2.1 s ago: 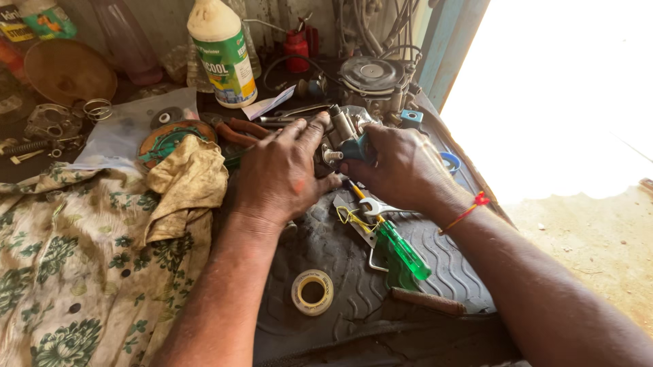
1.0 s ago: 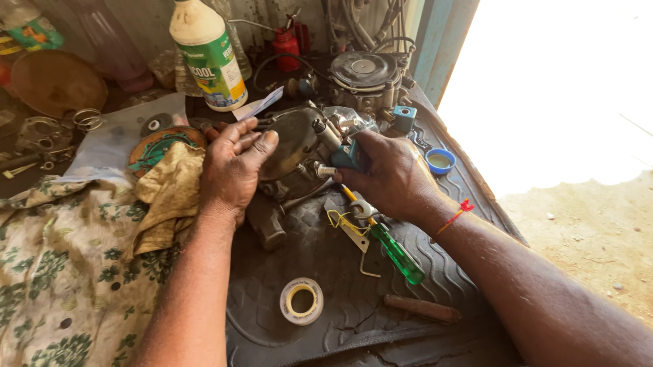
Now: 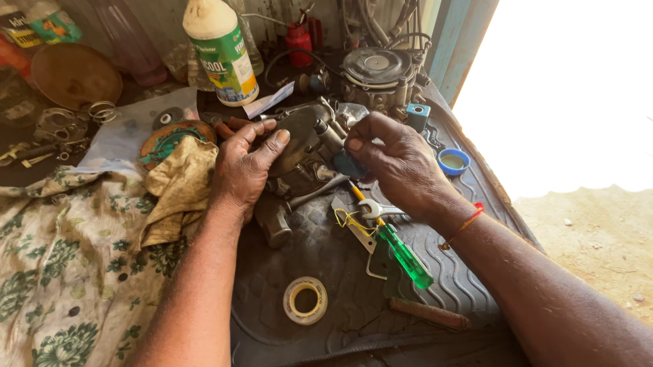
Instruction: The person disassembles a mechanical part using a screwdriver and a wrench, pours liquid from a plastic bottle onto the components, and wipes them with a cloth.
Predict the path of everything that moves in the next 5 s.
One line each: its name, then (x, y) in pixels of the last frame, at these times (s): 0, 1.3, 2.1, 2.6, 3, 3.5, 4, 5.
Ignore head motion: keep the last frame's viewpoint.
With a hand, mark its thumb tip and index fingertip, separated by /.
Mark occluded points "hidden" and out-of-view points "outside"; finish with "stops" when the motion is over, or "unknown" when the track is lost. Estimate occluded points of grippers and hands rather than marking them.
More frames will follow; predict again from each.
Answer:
round metal gas regulator with blue solenoid: (306, 147) (308, 133) (318, 128) (320, 125) (321, 134) (302, 147) stops
left hand: (286, 134)/(278, 126) (345, 140)/(327, 154) (350, 148)/(334, 159) (348, 144)/(337, 154) (349, 138)/(327, 161) (212, 87)/(206, 100) (240, 101)/(224, 103) (236, 134)/(222, 136)
right hand: (350, 144)/(351, 149) (350, 184)/(356, 152) (352, 179)/(359, 158) (349, 182)/(361, 157) (354, 190)/(357, 159) (378, 127)/(380, 123) (462, 71)/(422, 71) (297, 258)/(331, 250)

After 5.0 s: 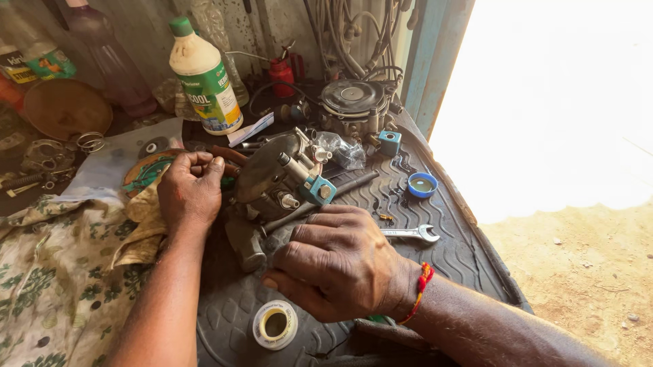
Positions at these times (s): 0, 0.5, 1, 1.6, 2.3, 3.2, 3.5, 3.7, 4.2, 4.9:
left hand: (222, 160)/(210, 162) (227, 159)/(218, 164) (230, 159)/(221, 163) (234, 160)/(227, 166) (237, 161)/(228, 166) (63, 145)/(58, 148) (48, 180)/(39, 173) (49, 178)/(39, 170) (57, 182)/(53, 175) (57, 178)/(54, 175)
right hand: (265, 279)/(297, 272) (256, 309)/(291, 298) (254, 312)/(292, 299) (256, 327)/(295, 312) (264, 333)/(290, 315) (273, 332)/(286, 315) (282, 316)/(290, 302) (291, 312)/(296, 298) (302, 306)/(301, 290) (305, 306)/(296, 289)

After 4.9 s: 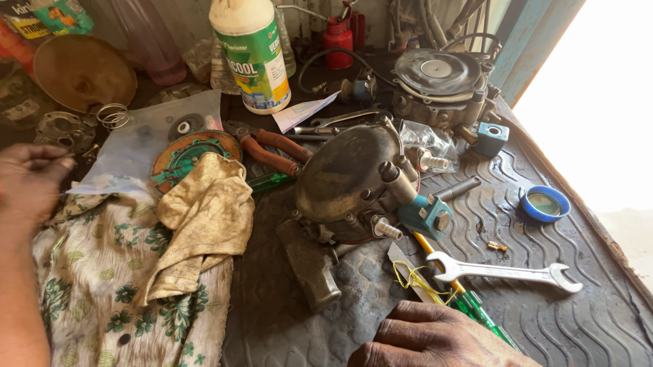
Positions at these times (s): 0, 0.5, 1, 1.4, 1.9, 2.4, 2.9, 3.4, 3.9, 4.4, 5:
round metal gas regulator with blue solenoid: (357, 182) (357, 182) (357, 182) (357, 182) (357, 182) (357, 182) (357, 182) (357, 182) (357, 182) (383, 181) (376, 173)
silver open-ended wrench: (504, 271) (504, 271) (504, 271) (504, 271) (504, 271) (504, 271) (504, 271) (504, 271) (504, 271) (493, 274) (563, 150)
small dark threaded metal fitting: hidden hidden hidden (560, 366) (562, 328) (546, 311) (534, 321) (542, 275) (562, 305) (574, 321) (593, 345)
left hand: (67, 165)/(63, 161) (43, 164)/(46, 168) unknown
right hand: outside/(375, 353) outside/(369, 356) outside (559, 319)/(517, 289) (553, 333)/(505, 286) (537, 295)/(504, 282) (540, 314)/(505, 295) (527, 285)/(523, 263) (559, 302)/(550, 274) (493, 294)/(488, 276) (575, 209)/(558, 204)

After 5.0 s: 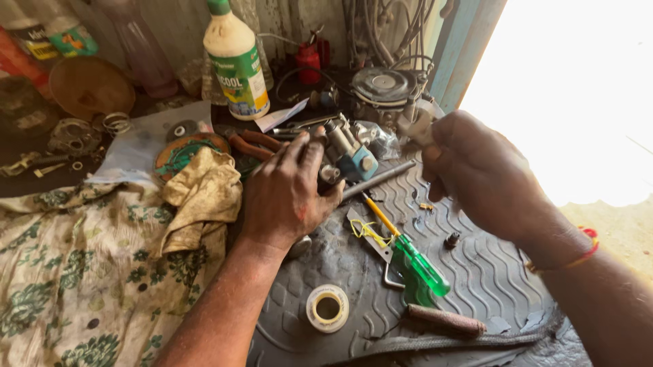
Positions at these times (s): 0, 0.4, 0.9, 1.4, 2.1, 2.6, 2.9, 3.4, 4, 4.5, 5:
round metal gas regulator with blue solenoid: (326, 153) (329, 146) (335, 146) (333, 145) (328, 148) (313, 148) (309, 154) (320, 144) (311, 153) (313, 156) (315, 156)
silver open-ended wrench: (424, 124) (377, 223) (355, 221) (357, 212) (362, 212) (374, 199) (388, 133) (357, 174) (307, 239) (321, 249) (324, 246)
left hand: (338, 180)/(317, 127) (337, 176)/(318, 121) (346, 176)/(322, 127) (336, 174)/(326, 127) (333, 169)/(325, 130) (323, 173)/(322, 132) (320, 181)/(320, 128) (321, 180)/(318, 133) (320, 177)/(318, 125) (325, 182)/(319, 126) (324, 181)/(317, 129)
right hand: (428, 155)/(424, 156) (379, 188)/(368, 196) (370, 182)/(351, 190) (366, 170)/(350, 188) (359, 173)/(351, 198) (356, 182)/(356, 205) (375, 157)/(376, 142) (236, 223)/(249, 217) (312, 216)/(313, 200) (331, 247)/(318, 238) (333, 250)/(321, 237)

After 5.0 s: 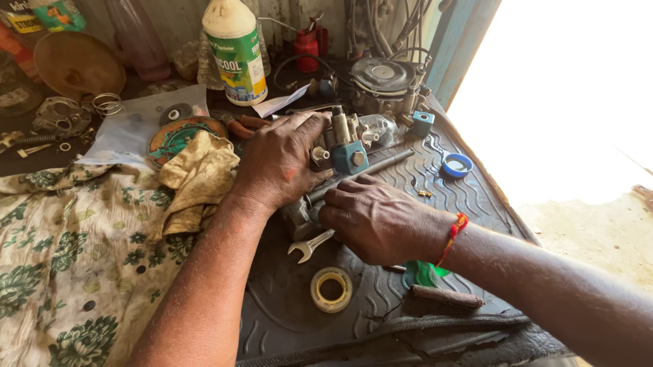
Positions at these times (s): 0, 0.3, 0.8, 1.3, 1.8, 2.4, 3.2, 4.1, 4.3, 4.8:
silver open-ended wrench: (331, 233) (322, 236) (379, 234) (344, 216) (382, 213) (397, 156) (391, 212) (384, 213) (393, 207) (362, 133)
right hand: (340, 236)/(328, 224) (336, 235)/(326, 226) (374, 202)/(361, 216) (356, 183)/(341, 191) (374, 189)/(362, 191) (391, 162)/(396, 168) (385, 186)/(381, 194) (375, 188)/(360, 181) (383, 188)/(373, 179) (367, 110)/(376, 97)

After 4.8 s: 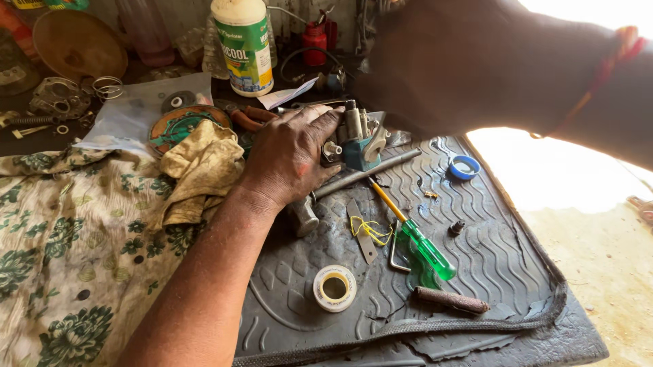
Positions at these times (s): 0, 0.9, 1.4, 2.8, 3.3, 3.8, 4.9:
silver open-ended wrench: (382, 131) (421, 156) (362, 182) (437, 155) (438, 198) (399, 266) (399, 266)
right hand: (389, 107)/(400, 94) (477, 163)/(475, 162) (329, 265)/(314, 223) (474, 159)/(475, 148) (471, 181)/(467, 179) (389, 176)/(411, 179) (376, 152)/(398, 153)

